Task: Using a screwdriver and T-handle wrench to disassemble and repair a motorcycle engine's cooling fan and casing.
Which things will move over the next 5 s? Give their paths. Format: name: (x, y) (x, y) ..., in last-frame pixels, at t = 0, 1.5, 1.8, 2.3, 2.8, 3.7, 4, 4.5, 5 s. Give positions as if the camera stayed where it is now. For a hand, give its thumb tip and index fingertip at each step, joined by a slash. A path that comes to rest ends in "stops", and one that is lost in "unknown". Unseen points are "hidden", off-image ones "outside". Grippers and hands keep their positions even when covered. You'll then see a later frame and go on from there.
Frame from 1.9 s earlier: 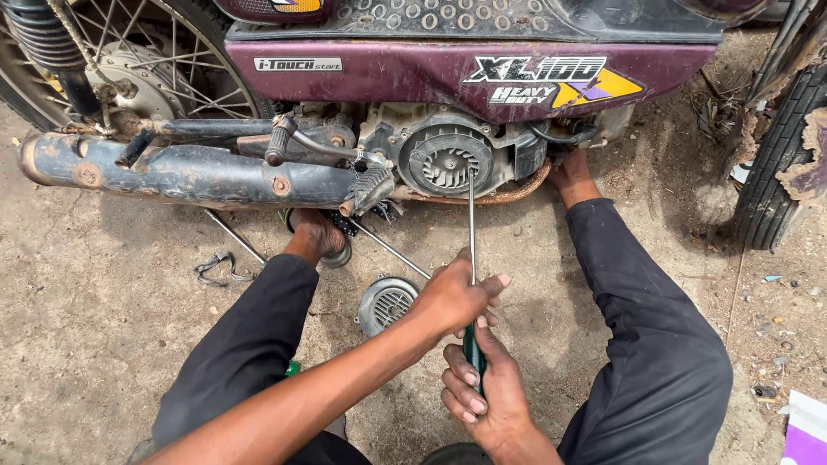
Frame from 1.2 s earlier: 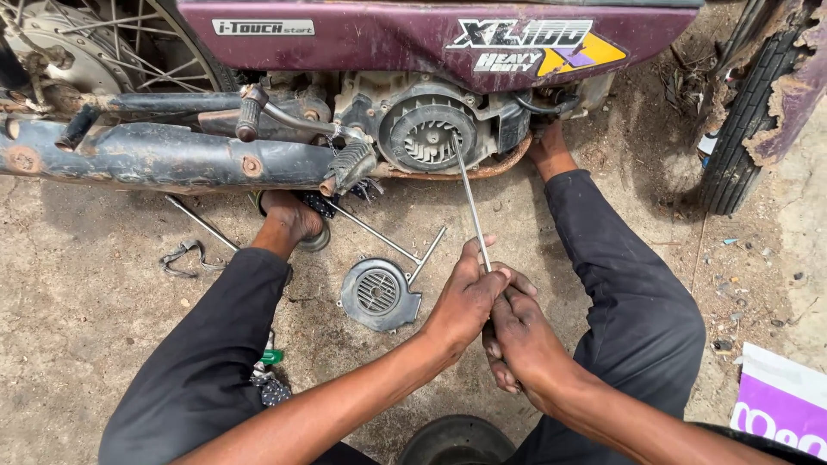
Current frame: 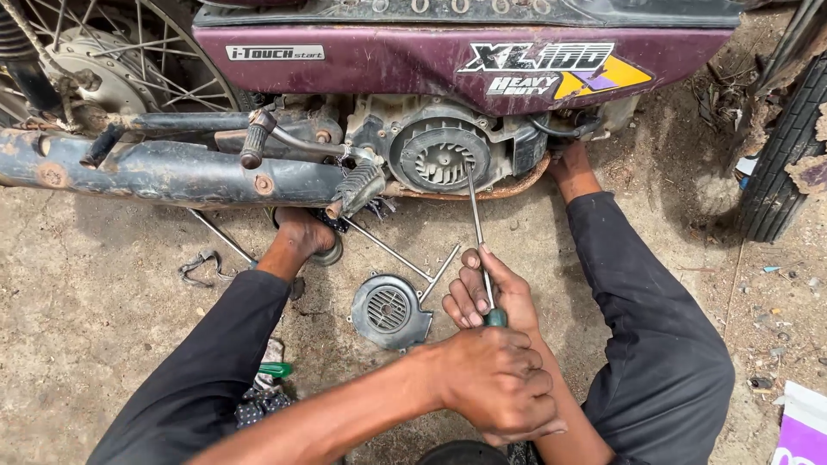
long green-handled screwdriver: (486, 269) (419, 273) (412, 267) (466, 299) (459, 283) (444, 290) (446, 288) (443, 286) (435, 285)
left hand: (551, 427)/(508, 399) (432, 364)/(436, 353) (450, 347)/(451, 336) (440, 318)/(454, 281) (425, 137)/(442, 103) (438, 137)/(411, 100) (438, 139)/(408, 102) (445, 140)/(411, 105) (436, 134)/(412, 102)
right hand: (485, 245)/(474, 264) (361, 381)/(353, 367) (370, 376)/(353, 365) (466, 356)/(520, 302) (482, 320)/(449, 315) (465, 314)/(439, 326) (470, 305)/(439, 322) (451, 301)/(430, 333) (437, 301)/(432, 337)

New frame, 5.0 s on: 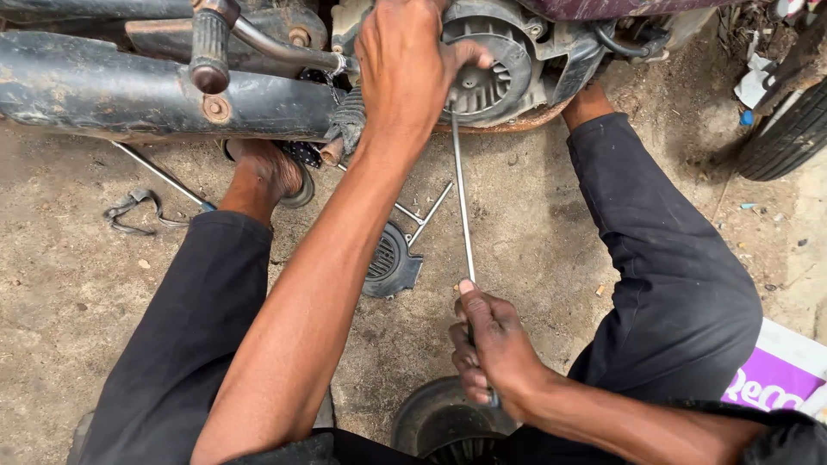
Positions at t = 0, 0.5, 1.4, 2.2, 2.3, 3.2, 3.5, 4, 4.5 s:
long green-handled screwdriver: (468, 258) (476, 270) (487, 265) (534, 293) (538, 296) (526, 315) (532, 303) (533, 267) (534, 255)
left hand: (473, 59)/(444, 7) (507, 51)/(439, 2) (506, 46)/outside (492, 54)/(455, 1) (495, 50)/outside (502, 175)/(493, 158) (518, 163)/(506, 141) (526, 159)/(512, 131) (522, 158)/(513, 130)
right hand: (472, 279)/(465, 320) (480, 310)/(455, 309) (465, 302)/(471, 318) (530, 357)/(511, 313) (533, 371)/(520, 312) (557, 434)/(549, 348) (560, 418)/(548, 345) (545, 347)/(543, 294) (532, 344)/(556, 283)

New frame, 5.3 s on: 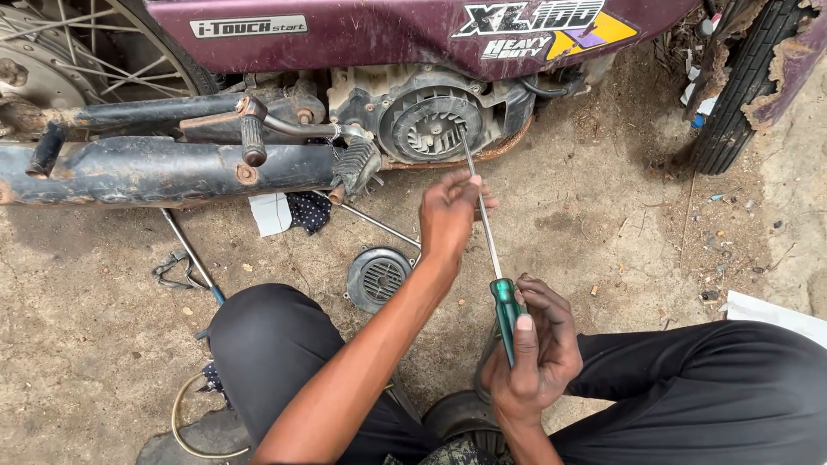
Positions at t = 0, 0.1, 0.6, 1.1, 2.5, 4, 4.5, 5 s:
long green-handled screwdriver: (492, 253) (491, 252) (497, 259) (498, 252) (507, 246) (498, 249) (491, 215) (478, 236)
left hand: (476, 181)/(475, 175) (494, 239)/(494, 235) (502, 277)/(519, 290) (498, 269)/(522, 284) (510, 277)/(533, 294) (502, 260)/(529, 282) (481, 255)/(521, 271) (470, 263)/(507, 272)
right hand: (525, 318)/(529, 298) (521, 319)/(529, 288) (550, 302)/(521, 277) (521, 310)/(524, 279) (556, 287)/(527, 271) (521, 307)/(518, 284) (500, 281)/(506, 252) (486, 292)/(503, 264)

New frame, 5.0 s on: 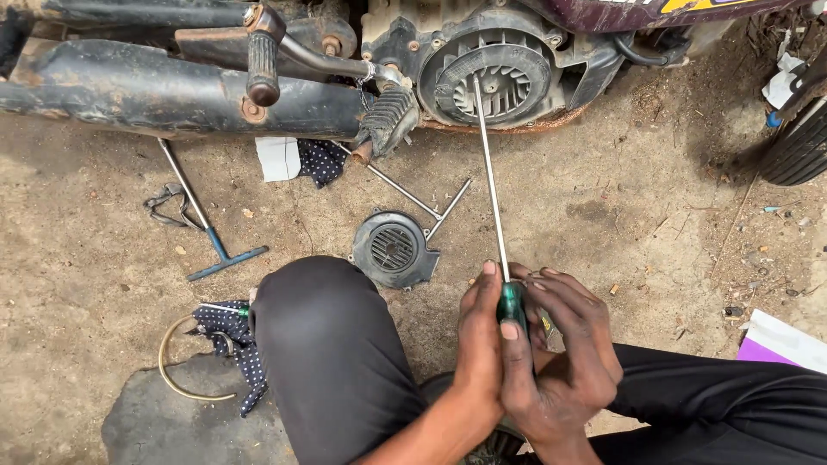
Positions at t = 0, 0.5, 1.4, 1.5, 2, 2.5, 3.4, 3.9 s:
long green-handled screwdriver: (500, 236) (520, 302) (485, 214) (489, 209) (478, 220) (483, 223) (465, 245) (492, 264)
left hand: (483, 264)/(526, 281) outside/(549, 322) (468, 414)/(466, 378) (481, 419)/(467, 379) (524, 421)/(496, 380) (511, 419)/(489, 380) (520, 418)/(478, 385) (565, 407)/(531, 384)
right hand: (502, 314)/(528, 281) (674, 357)/(693, 306) (498, 218)/(491, 230) (513, 205)/(511, 214) (511, 190)/(480, 215) (516, 210)/(493, 224) (473, 205)/(459, 232) (508, 225)/(479, 239)

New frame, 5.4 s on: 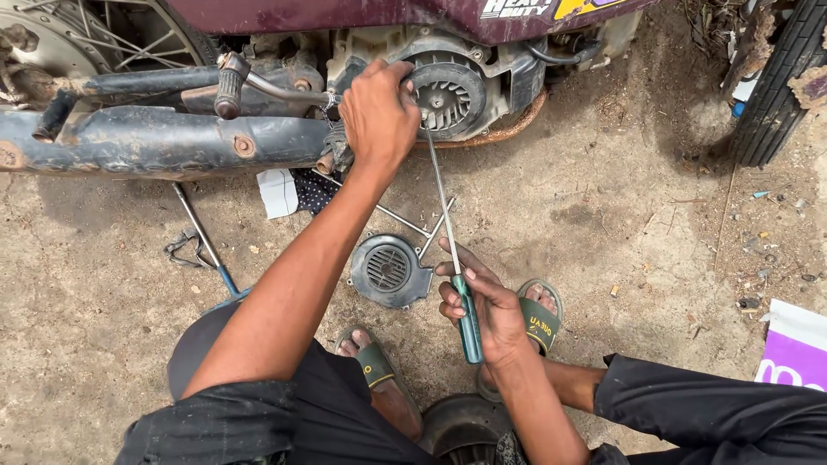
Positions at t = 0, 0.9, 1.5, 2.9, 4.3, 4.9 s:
long green-handled screwdriver: (450, 245) (455, 245) (452, 247) (433, 245) (413, 253) (414, 250)
all-steel T-handle wrench: (394, 216) (394, 216) (394, 216) (394, 216) (505, 203) (486, 177)
left hand: (402, 83)/(410, 64) (401, 90)/(415, 62) (396, 93)/(414, 63) (447, 272)/(446, 283) (418, 244)/(431, 270) (416, 242)/(429, 268)
right hand: (468, 273)/(444, 244) (462, 298)/(465, 264) (459, 299)/(463, 267) (440, 292)/(441, 280) (496, 203)/(490, 199) (498, 197)/(489, 172)

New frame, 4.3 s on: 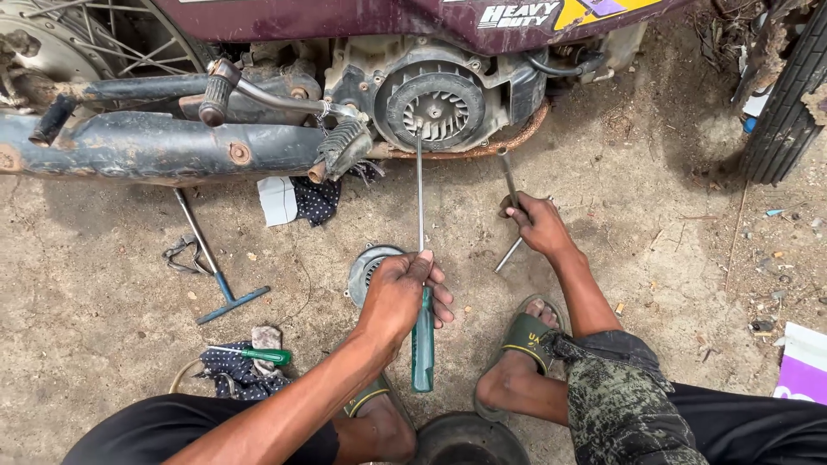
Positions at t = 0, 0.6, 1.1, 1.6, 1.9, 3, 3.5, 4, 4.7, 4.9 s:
long green-handled screwdriver: (421, 261) (422, 258) (420, 257) (420, 262) (421, 264) (423, 264) (427, 264) (434, 264) (436, 271) (437, 281)
all-steel T-handle wrench: (517, 212) (499, 185) (492, 194) (497, 198) (494, 198) (469, 204) (460, 205) (457, 204) (455, 204) (454, 216)
left hand: (426, 252)/(439, 280) (425, 249)/(437, 277) (423, 247)/(436, 276) (423, 246)/(436, 275) (425, 249)/(438, 279) (427, 254)/(437, 285) (433, 256)/(444, 287) (436, 253)/(448, 283) (438, 253)/(452, 285) (442, 273)/(454, 303)
right hand: (508, 211)/(501, 208) (510, 205)/(502, 179) (502, 214)/(497, 191) (507, 214)/(495, 193) (501, 210)/(493, 192) (478, 215)/(467, 205) (461, 215)/(465, 211) (459, 209)/(455, 187) (454, 198)/(454, 197) (452, 220)/(447, 212)

